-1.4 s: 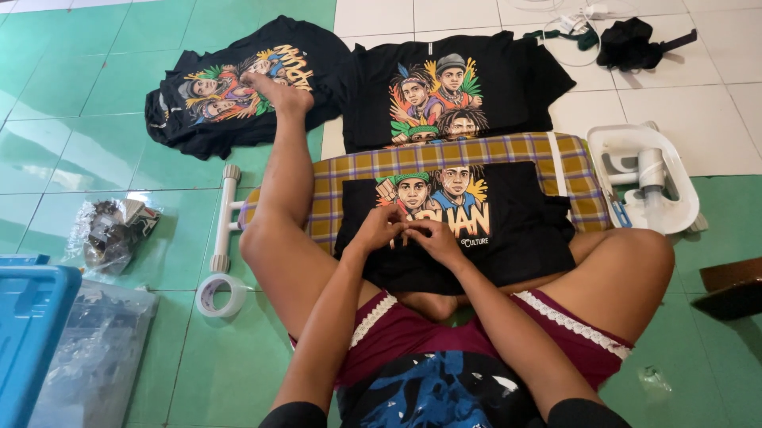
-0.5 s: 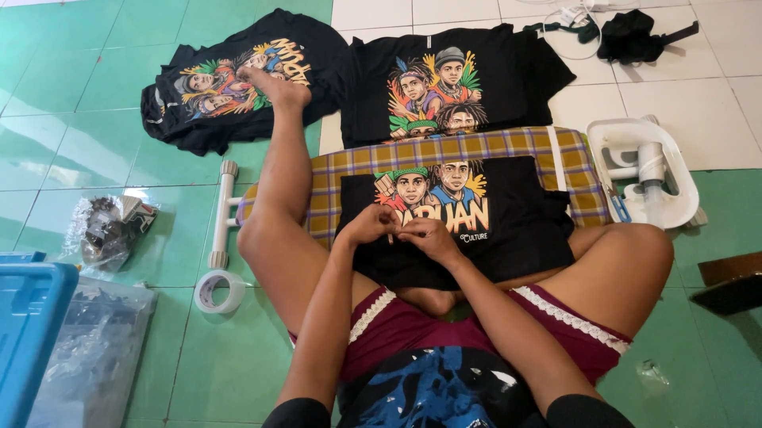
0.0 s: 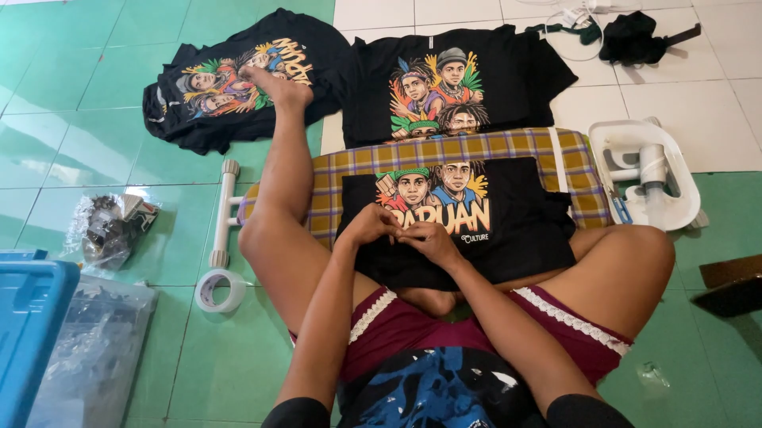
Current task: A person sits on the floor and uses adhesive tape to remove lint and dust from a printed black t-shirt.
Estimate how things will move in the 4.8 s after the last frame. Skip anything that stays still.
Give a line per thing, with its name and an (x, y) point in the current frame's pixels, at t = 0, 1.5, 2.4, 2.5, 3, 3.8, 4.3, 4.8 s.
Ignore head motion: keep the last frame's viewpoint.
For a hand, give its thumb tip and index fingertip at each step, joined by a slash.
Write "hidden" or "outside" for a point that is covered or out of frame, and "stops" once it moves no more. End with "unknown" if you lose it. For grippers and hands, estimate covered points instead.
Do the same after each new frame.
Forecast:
small piece of clear tape: (398, 233) (405, 217) (439, 195) (442, 193) (442, 194) (437, 198) (457, 196) (402, 195)
left hand: (398, 235)/(399, 230) (402, 218)/(401, 224) (403, 230)/(399, 207) (403, 230)/(397, 204) (409, 238)/(384, 189) (409, 219)/(386, 189) (410, 225)/(399, 194) (398, 213)/(388, 186)
right hand: (399, 240)/(397, 236) (404, 228)/(404, 226) (415, 220)/(425, 203) (415, 218)/(426, 196) (410, 222)/(422, 192) (411, 226)/(419, 200) (424, 218)/(445, 184) (389, 223)/(397, 187)

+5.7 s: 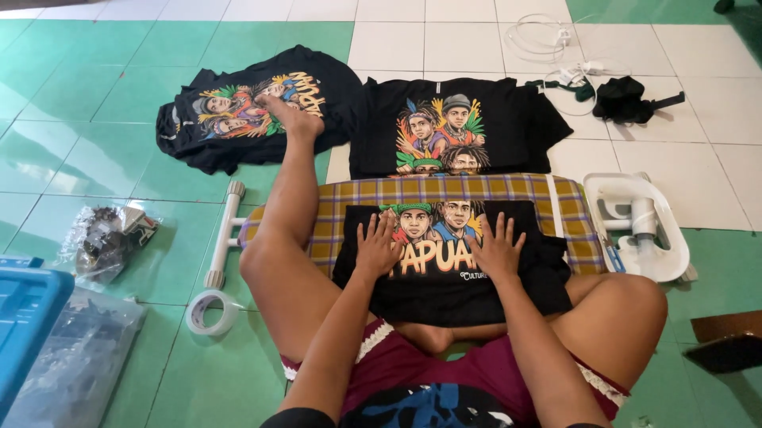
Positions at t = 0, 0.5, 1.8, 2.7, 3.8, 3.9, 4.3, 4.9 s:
small piece of clear tape: (492, 222) (493, 224) (476, 223) (473, 209) (501, 209) (485, 210) (417, 213) (483, 241)
left hand: (402, 243)/(392, 217) (403, 244)/(393, 218) (401, 243)/(392, 216) (405, 234)/(388, 209) (406, 238)/(384, 211) (405, 240)/(386, 212) (400, 239)/(388, 214) (406, 281)/(398, 274)
right hand: (467, 238)/(484, 216) (469, 238)/(487, 215) (453, 238)/(468, 215) (447, 231)/(468, 202) (471, 223)/(494, 200) (458, 227)/(480, 202) (405, 238)/(412, 208) (478, 280)/(476, 237)

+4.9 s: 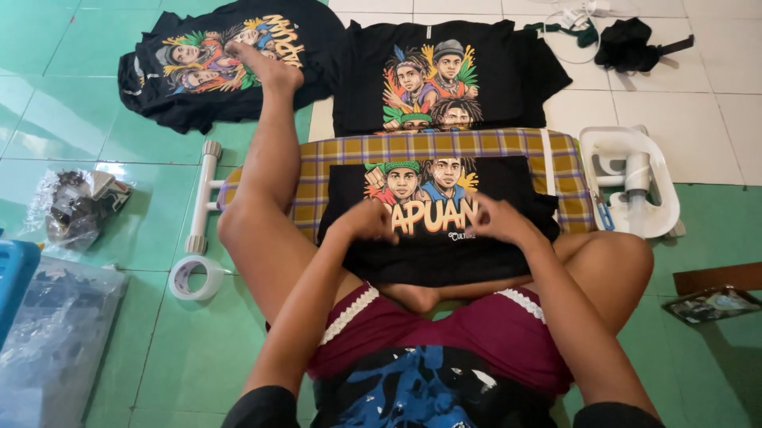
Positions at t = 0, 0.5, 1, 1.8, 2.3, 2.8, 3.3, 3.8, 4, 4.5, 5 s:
black Papuan print t-shirt: (437, 220) (442, 218) (443, 212) (436, 211) (434, 180) stops
small piece of clear tape: (474, 200) (478, 203) (483, 188) (499, 127) (447, 173) (407, 190) (455, 176) (444, 161) (461, 144) (402, 155) (485, 157)
left hand: (394, 242)/(386, 235) (399, 253)/(397, 244) (400, 205)/(399, 206) (231, 53)/(262, 41) (233, 47)/(266, 35) (397, 199)/(381, 174) (398, 201)/(381, 176) (398, 200)/(381, 176) (398, 200)/(381, 174) (397, 201)/(374, 176) (400, 201)/(374, 175)
right hand: (468, 240)/(467, 195) (476, 241)/(468, 199) (483, 218)/(480, 186) (508, 167)/(498, 128) (438, 209)/(447, 171) (400, 220)/(405, 189) (432, 201)/(452, 168) (422, 173)/(435, 155) (434, 158)/(462, 137) (384, 174)/(391, 158) (457, 187)/(483, 149)

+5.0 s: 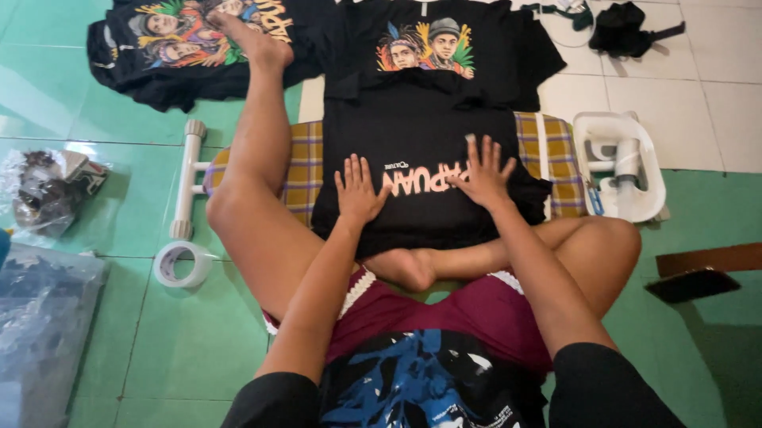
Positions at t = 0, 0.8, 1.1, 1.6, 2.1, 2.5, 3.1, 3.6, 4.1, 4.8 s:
small piece of clear tape: (476, 143) (439, 181) (464, 182) (459, 183) (455, 186) (461, 170) (456, 168) (445, 167) (446, 176) (444, 170)
left hand: (390, 188)/(363, 161) (412, 210)/(403, 178) (413, 211)/(403, 179) (413, 210)/(404, 179) (414, 209)/(403, 177) (415, 210)/(407, 177) (405, 190)/(379, 164) (415, 202)/(409, 176) (415, 206)/(402, 174) (412, 208)/(402, 175)
right hand: (448, 174)/(474, 135) (423, 215)/(432, 181) (439, 217)/(455, 184) (429, 220)/(442, 180) (437, 220)/(450, 185) (440, 205)/(455, 168) (433, 197)/(452, 162) (418, 200)/(432, 165) (418, 206)/(428, 178) (418, 205)/(433, 170)

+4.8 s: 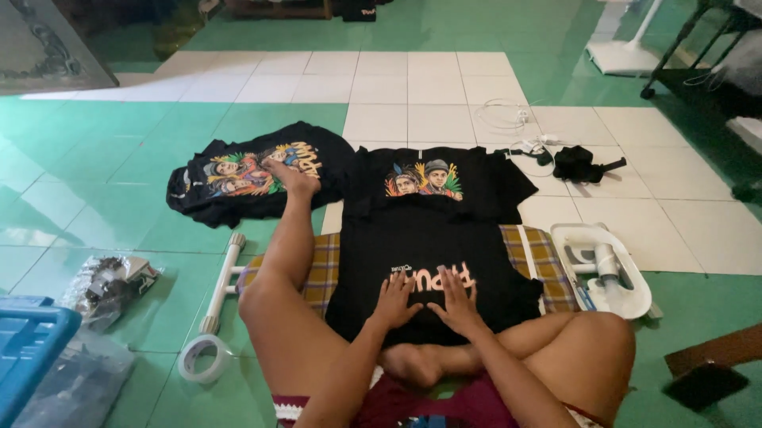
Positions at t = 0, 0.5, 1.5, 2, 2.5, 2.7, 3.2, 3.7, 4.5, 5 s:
right hand: (428, 305)/(439, 274) (427, 304)/(436, 271) (420, 310)/(433, 272) (419, 310)/(431, 273) (421, 305)/(432, 273) (421, 306)/(423, 283) (420, 305)/(424, 284) (422, 304)/(429, 278) stops

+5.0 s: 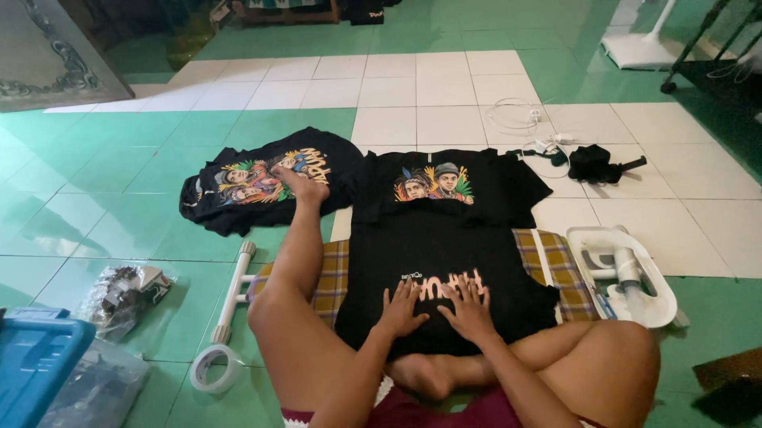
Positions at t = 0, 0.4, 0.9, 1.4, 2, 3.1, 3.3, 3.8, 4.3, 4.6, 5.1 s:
small piece of clear tape: (462, 284) (468, 273) (475, 271) (474, 270) (468, 279) (457, 282) (464, 273) (452, 280) (448, 288) (445, 281) (443, 288)
left hand: (428, 317)/(418, 288) (429, 317)/(418, 288) (429, 318)/(419, 289) (429, 318)/(419, 288) (428, 317)/(418, 288) (428, 318)/(418, 289) (428, 318)/(418, 289) (428, 319)/(418, 289) (427, 318)/(413, 284) (426, 318)/(397, 278) (421, 310)/(391, 279)
right hand: (439, 307)/(444, 285) (443, 300)/(452, 274) (446, 298)/(459, 272) (445, 297)/(456, 274) (441, 304)/(450, 289) (436, 307)/(444, 284) (438, 303)/(449, 279) (431, 310)/(434, 285) (425, 319)/(427, 293) (425, 318)/(429, 285) (421, 321)/(424, 293)

